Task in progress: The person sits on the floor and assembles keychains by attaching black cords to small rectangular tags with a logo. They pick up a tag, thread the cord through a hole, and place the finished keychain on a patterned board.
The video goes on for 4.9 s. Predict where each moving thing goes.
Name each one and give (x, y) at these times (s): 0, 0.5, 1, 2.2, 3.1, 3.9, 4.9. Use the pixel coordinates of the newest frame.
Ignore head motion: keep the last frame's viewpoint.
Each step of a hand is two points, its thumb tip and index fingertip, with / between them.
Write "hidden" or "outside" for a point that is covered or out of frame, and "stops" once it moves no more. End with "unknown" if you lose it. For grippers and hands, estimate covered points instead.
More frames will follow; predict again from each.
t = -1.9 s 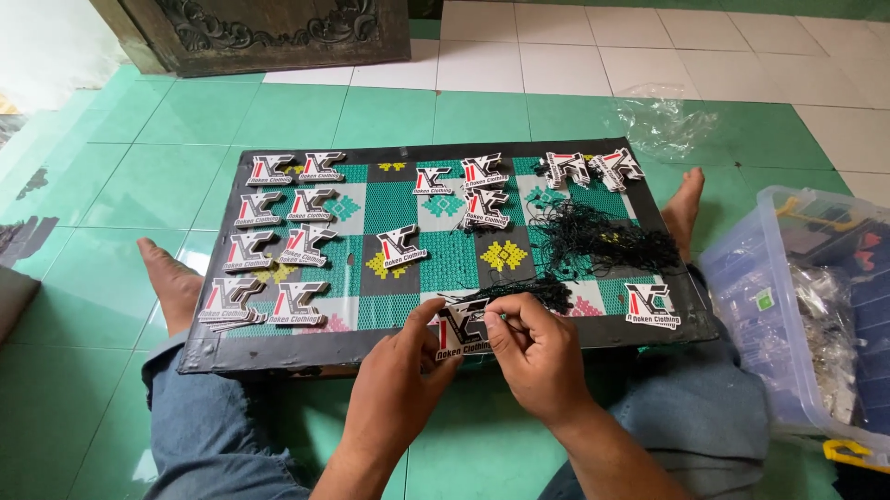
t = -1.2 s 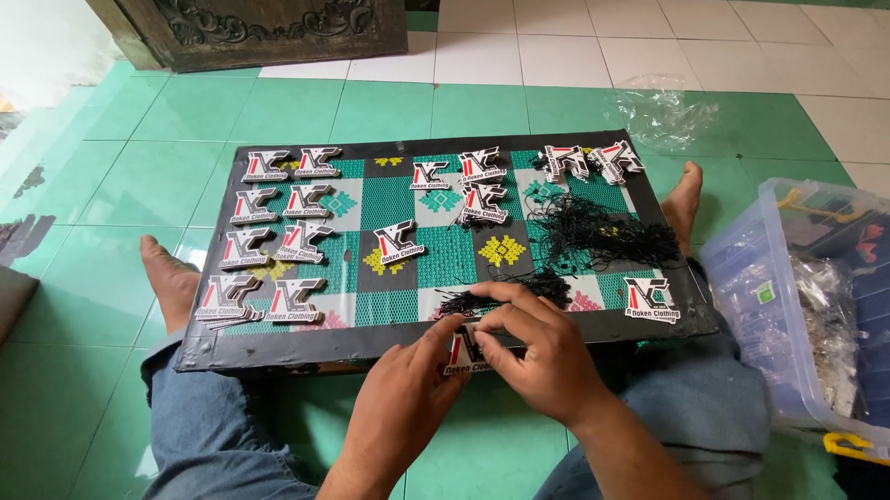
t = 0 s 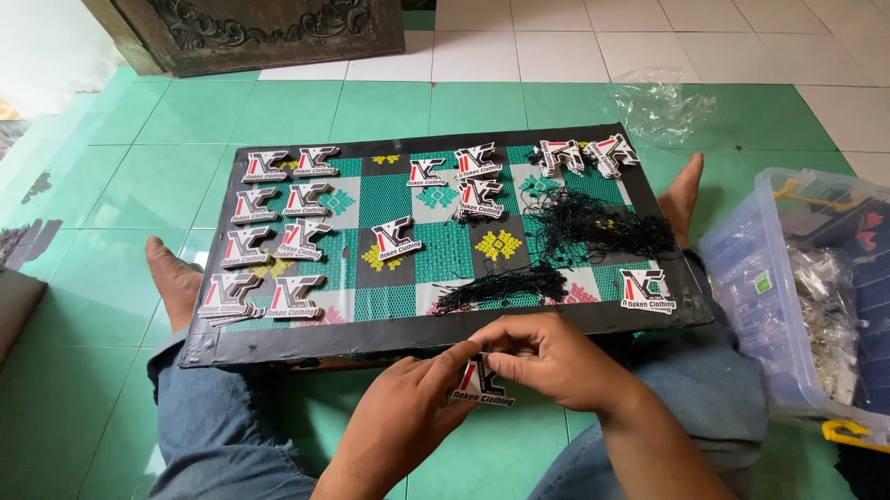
white logo tag: (480, 382) (479, 379) (476, 371) (461, 369) (471, 395) (480, 389) (474, 376)
thin black cord: (498, 351) (484, 347) (488, 346) (496, 346) (477, 352) (485, 350) hidden
left hand: (471, 403)/(478, 341) (468, 405)/(468, 345) (462, 401)/(460, 337) (447, 404)/(442, 335) (459, 430)/(457, 348) (468, 421)/(471, 340) (470, 408)/(448, 335)
right hand: (483, 359)/(463, 349) (489, 353)/(493, 363) (497, 350)/(495, 353) (514, 334)/(522, 343) (495, 343)/(494, 356) (502, 338)/(507, 353) (492, 354)/(486, 351)

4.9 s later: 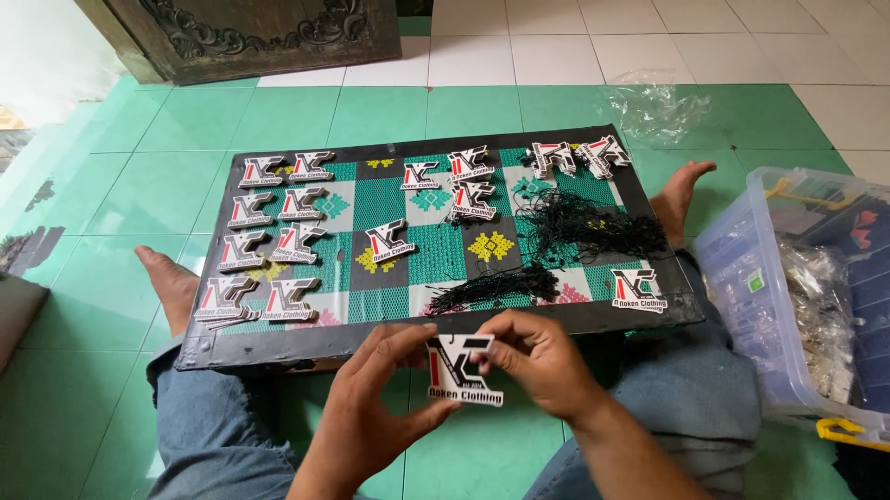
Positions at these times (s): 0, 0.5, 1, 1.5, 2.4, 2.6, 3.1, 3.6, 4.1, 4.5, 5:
white logo tag: (462, 369) (443, 320) (458, 315) (467, 315) (412, 174) (419, 169) stops
left hand: (459, 401)/(436, 329) (450, 351)/(417, 301) (463, 349)/(433, 295) (455, 338)/(433, 277) (402, 188)/(403, 189) (407, 182)/(404, 185) (420, 179)/(403, 185) (443, 195)/(444, 203) (498, 273)/(497, 270) (489, 273)/(493, 261) (496, 265)/(491, 265)
right hand: (482, 349)/(476, 347) (456, 358)/(448, 354) (463, 344)/(460, 352) (463, 339)/(465, 352) (522, 289)/(518, 286) (514, 295)/(512, 290) (510, 294)/(509, 289) (516, 292)/(515, 284) (526, 286)/(521, 277) (545, 278)/(544, 265) (553, 275)/(551, 262)

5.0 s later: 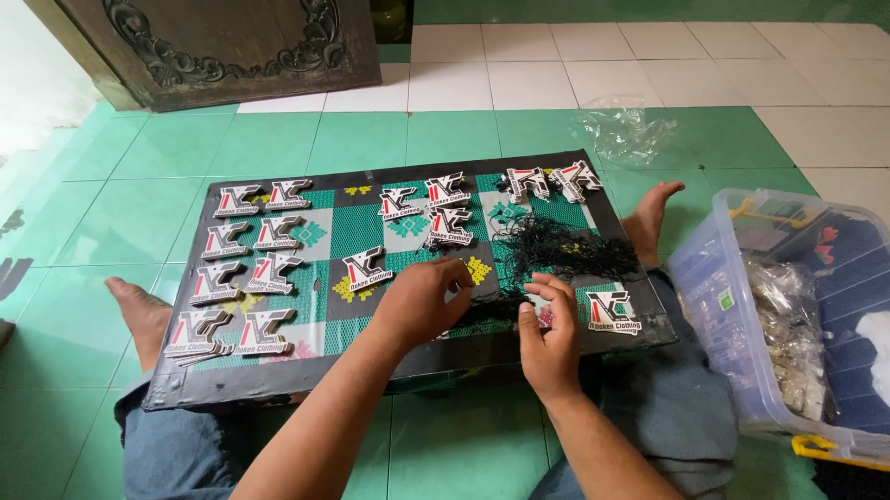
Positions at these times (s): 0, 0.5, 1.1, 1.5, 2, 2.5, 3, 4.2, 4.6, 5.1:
white logo tag: (367, 269) (367, 269) (367, 269) (367, 269) (367, 269) (368, 267) (366, 263) (436, 344) (443, 368) (455, 400)
thin black cord: (476, 296) (471, 292) (466, 352) (443, 337) (442, 336) (466, 343) (463, 349) (451, 335) (450, 343) (472, 375)
left hand: (472, 293)/(468, 293) (458, 301)/(463, 298) (452, 359)/(457, 356) (436, 347)/(437, 335) (424, 342)/(427, 335) (373, 302)/(353, 249) (365, 290)/(350, 248) (432, 378)/(420, 322) (444, 391)/(444, 343) (445, 426)/(457, 377)
right hand: (528, 302)/(526, 289) (482, 292)/(473, 292) (480, 350)/(472, 328) (451, 339)/(447, 348) (451, 350)/(454, 360) (462, 345)/(464, 356) (458, 352)/(461, 364) (454, 343)/(456, 347) (454, 349)/(458, 345) (456, 384)/(436, 368)

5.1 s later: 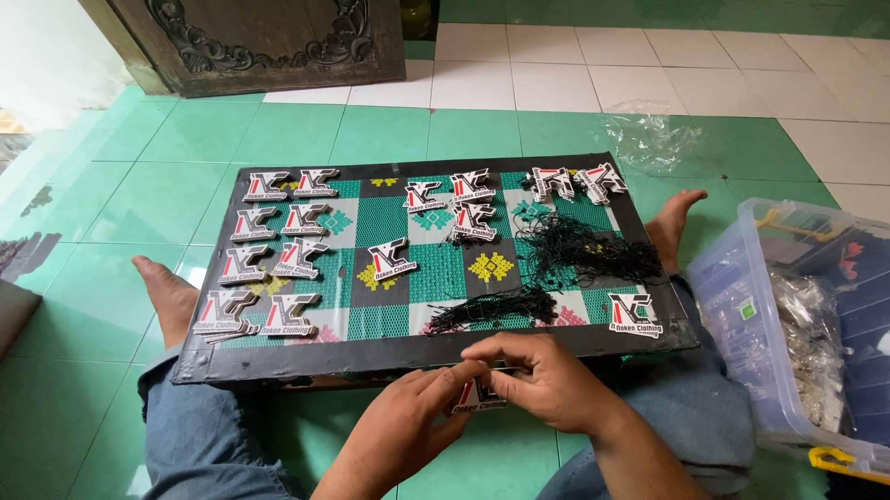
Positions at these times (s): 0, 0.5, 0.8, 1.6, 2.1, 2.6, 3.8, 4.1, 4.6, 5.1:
white logo tag: (478, 392) (475, 393) (476, 388) (464, 384) (452, 379) (462, 396) (458, 338) (465, 330) (466, 325) (401, 217)
left hand: (467, 416)/(482, 368) (463, 420)/(472, 364) (460, 419)/(466, 358) (450, 418)/(452, 352) (439, 412)/(439, 347) (443, 421)/(462, 374) (462, 365)/(437, 326) (467, 358)/(442, 318) (460, 348)/(440, 317) (403, 230)/(390, 197)
right hand: (482, 374)/(462, 358) (477, 370)/(478, 380) (484, 369)/(482, 372) (502, 362)/(503, 362) (505, 360)/(504, 363) (518, 352)/(519, 360) (463, 365)/(453, 360) (469, 357)/(457, 351) (469, 351)/(457, 337) (538, 293)/(531, 290)

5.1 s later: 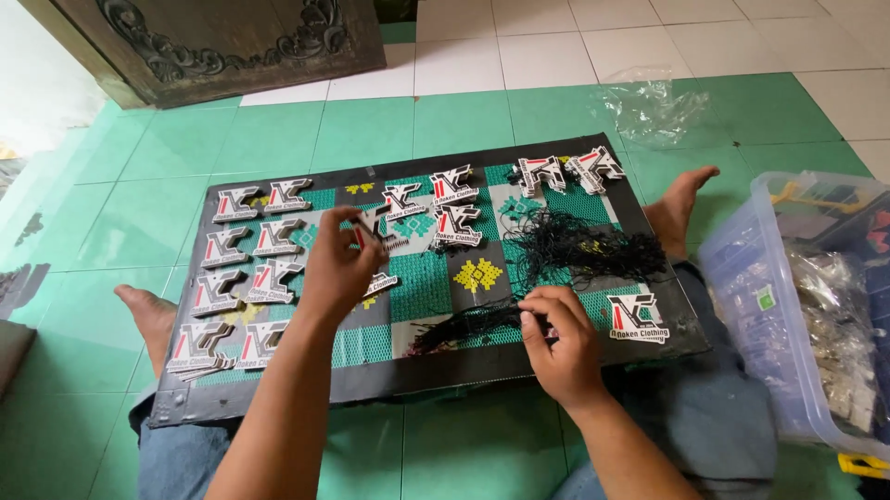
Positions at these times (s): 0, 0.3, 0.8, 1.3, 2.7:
white logo tag: (370, 237) (393, 195) (401, 197) stops
left hand: (378, 248)/(361, 212) (385, 208)/(374, 183) (394, 206)/(376, 188) (396, 231)/(399, 177) (397, 225)/(410, 175)
right hand: (529, 309)/(521, 306) (514, 317)/(511, 312) stops

